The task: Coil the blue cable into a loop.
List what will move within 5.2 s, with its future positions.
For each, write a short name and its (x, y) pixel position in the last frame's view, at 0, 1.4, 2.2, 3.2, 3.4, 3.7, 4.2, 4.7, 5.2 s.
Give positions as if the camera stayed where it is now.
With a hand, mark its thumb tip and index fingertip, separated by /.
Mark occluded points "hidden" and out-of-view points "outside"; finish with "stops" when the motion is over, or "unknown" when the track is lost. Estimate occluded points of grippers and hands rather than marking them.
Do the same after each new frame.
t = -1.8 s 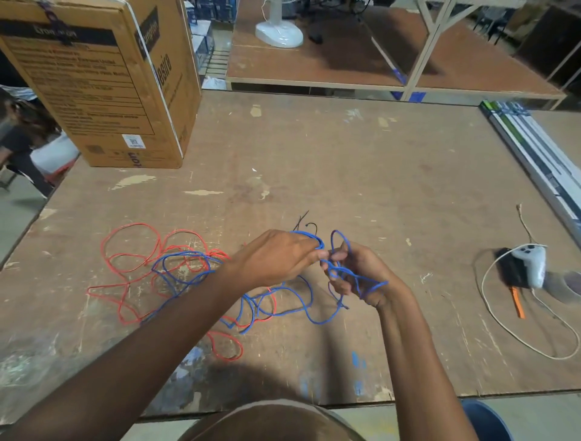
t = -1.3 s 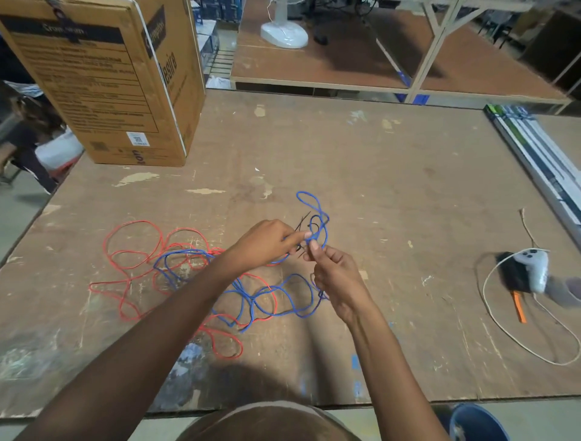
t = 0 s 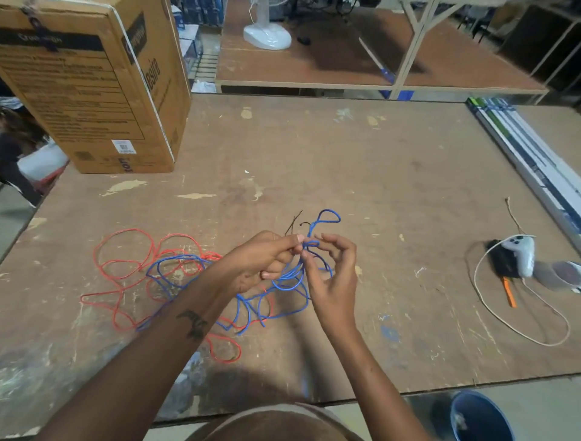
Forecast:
blue cable: (298, 268) (321, 255) (279, 199) (289, 222) (287, 216) (272, 233) (298, 243) (287, 226) (270, 198)
left hand: (302, 234)/(298, 251) (278, 238)/(259, 259) (282, 202)/(287, 182) (299, 222)/(294, 229) (301, 219)/(293, 222) (267, 244)/(262, 243) (313, 245)/(299, 256) (281, 193)/(293, 211) (281, 184)/(290, 200)
right hand: (307, 252)/(325, 236) (343, 244)/(334, 232) (282, 253)/(276, 264) (291, 247)/(300, 232) (311, 234)/(308, 243) (335, 241)/(338, 241) (312, 217)/(305, 225) (289, 237)/(314, 212) (296, 229)/(291, 245)

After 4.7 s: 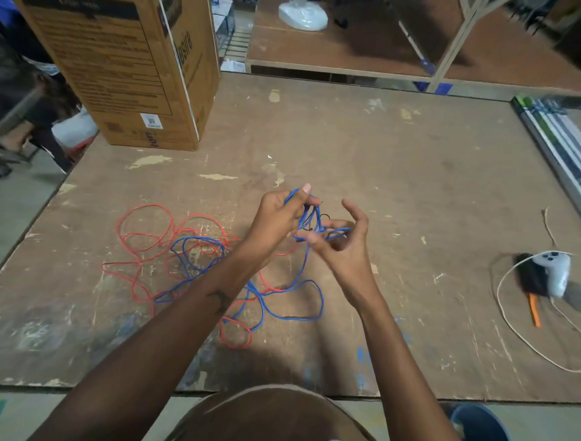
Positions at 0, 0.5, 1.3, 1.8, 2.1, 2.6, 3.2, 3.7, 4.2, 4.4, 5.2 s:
blue cable: (309, 217) (294, 186) (287, 249) (297, 202) (299, 192) (317, 174) (292, 167) (298, 195) (310, 187) (299, 182) (282, 193)
left hand: (306, 183)/(316, 202) (307, 174)/(314, 191) (295, 248)/(275, 267) (302, 200)/(304, 218) (311, 186)/(316, 202) (335, 165)/(337, 187) (313, 161)/(310, 177) (318, 209)/(309, 206) (325, 198)/(319, 199) (315, 186)/(311, 189) (294, 198)/(285, 208)
right hand: (310, 229)/(337, 205) (318, 222)/(310, 237) (329, 233)/(321, 232) (303, 254)/(307, 264) (313, 223)/(316, 213) (312, 217)/(348, 190) (324, 208)/(322, 205) (318, 217)/(313, 214) (309, 229)/(305, 228) (316, 218)/(305, 215) (307, 235)/(315, 228)

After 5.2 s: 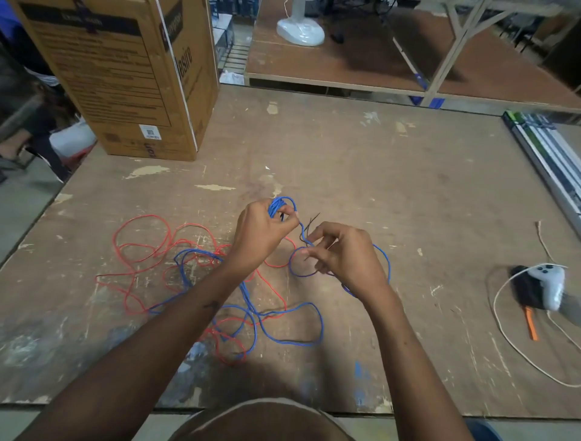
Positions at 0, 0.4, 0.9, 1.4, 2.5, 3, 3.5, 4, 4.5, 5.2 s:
blue cable: (280, 206) (290, 222) (308, 236) (307, 234) (302, 196) (301, 207) (314, 271) (311, 253) (317, 204) (306, 207)
left hand: (292, 211)/(283, 222) (300, 213)/(295, 237) (312, 218)/(317, 244) (308, 216)/(328, 230) (303, 190)/(317, 183) (315, 213)/(296, 221) (315, 269)/(286, 289) (314, 227)/(303, 265) (312, 176)/(313, 219) (303, 170)/(304, 200)
right hand: (305, 248)/(312, 242) (335, 227)/(323, 227) (330, 210)/(324, 212) (326, 216)/(320, 222) (298, 256)/(288, 260) (379, 203)/(332, 230) (347, 218)/(342, 221) (316, 254)/(310, 257) (315, 240)/(330, 236) (338, 231)/(338, 208)

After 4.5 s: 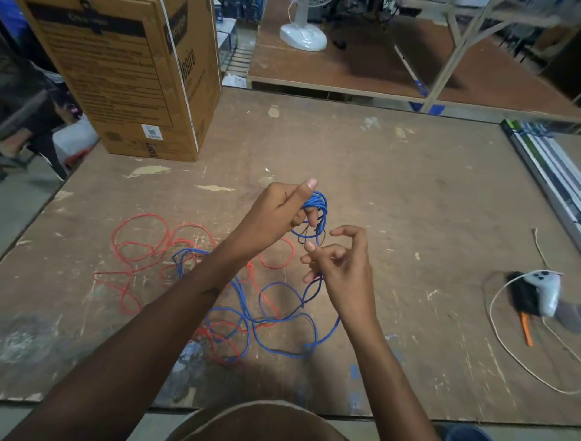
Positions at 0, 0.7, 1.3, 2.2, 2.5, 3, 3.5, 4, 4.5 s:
blue cable: (315, 206) (304, 208) (299, 228) (296, 219) (287, 221) (293, 188) (351, 164) (301, 199) (311, 220)
left hand: (310, 178)/(311, 220) (301, 171)/(302, 201) (308, 232)/(289, 241) (289, 195)/(293, 220) (285, 193)/(280, 223) (275, 167)/(297, 188) (347, 177)/(365, 158) (318, 201)/(302, 221) (305, 197)/(318, 238)
right hand: (312, 241)/(327, 237) (336, 232)/(336, 210) (354, 214)/(339, 211) (332, 233)/(327, 241) (326, 242)/(323, 236) (320, 223)/(311, 237) (309, 219)/(304, 228) (339, 219)/(346, 230) (327, 223)/(323, 226)

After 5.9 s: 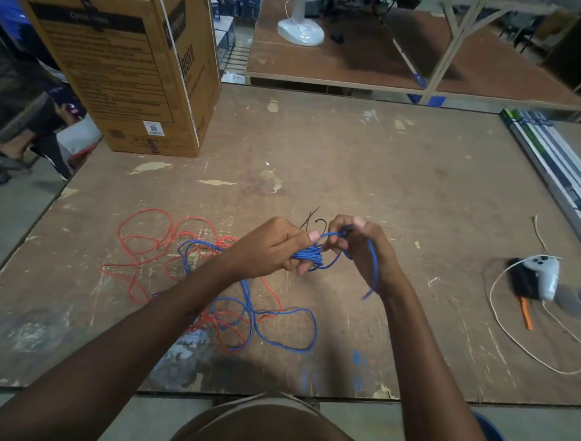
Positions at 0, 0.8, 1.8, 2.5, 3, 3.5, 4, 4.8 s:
blue cable: (310, 254) (308, 224) (284, 220) (309, 244) (292, 208) (286, 228) (279, 236) (296, 185)
left hand: (317, 228)/(302, 266) (303, 194)/(292, 218) (292, 220)/(270, 230) (321, 242)/(313, 260) (302, 200)/(282, 221) (296, 204)/(281, 230) (290, 212)/(274, 237) (299, 196)/(304, 173)
right hand: (343, 216)/(332, 239) (310, 239)/(322, 211) (307, 236)/(306, 249) (317, 263)/(313, 264) (300, 242)/(295, 235) (280, 251)/(300, 230) (308, 226)/(307, 233) (278, 245)/(273, 245)

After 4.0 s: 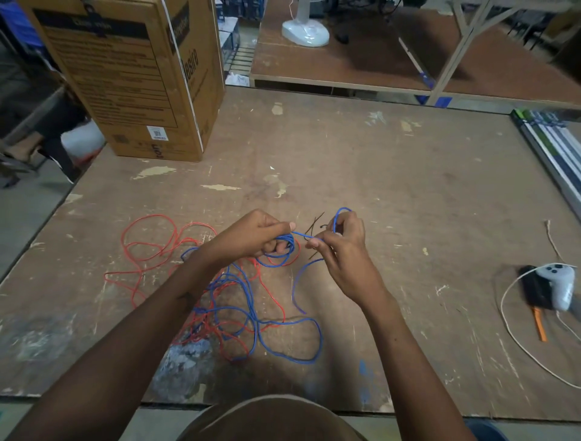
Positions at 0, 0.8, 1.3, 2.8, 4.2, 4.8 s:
blue cable: (283, 246) (301, 195) (287, 220) (289, 227) (279, 254) (284, 241)
left hand: (294, 221)/(278, 248) (303, 206)/(308, 182) (297, 219)/(289, 232) (283, 189)/(293, 217) (267, 215)/(265, 247) (270, 221)/(281, 238)
right hand: (313, 236)/(312, 243) (282, 256)/(276, 256) (331, 255)/(312, 252) (265, 265)/(287, 240) (302, 257)/(283, 237) (304, 237)/(293, 228)

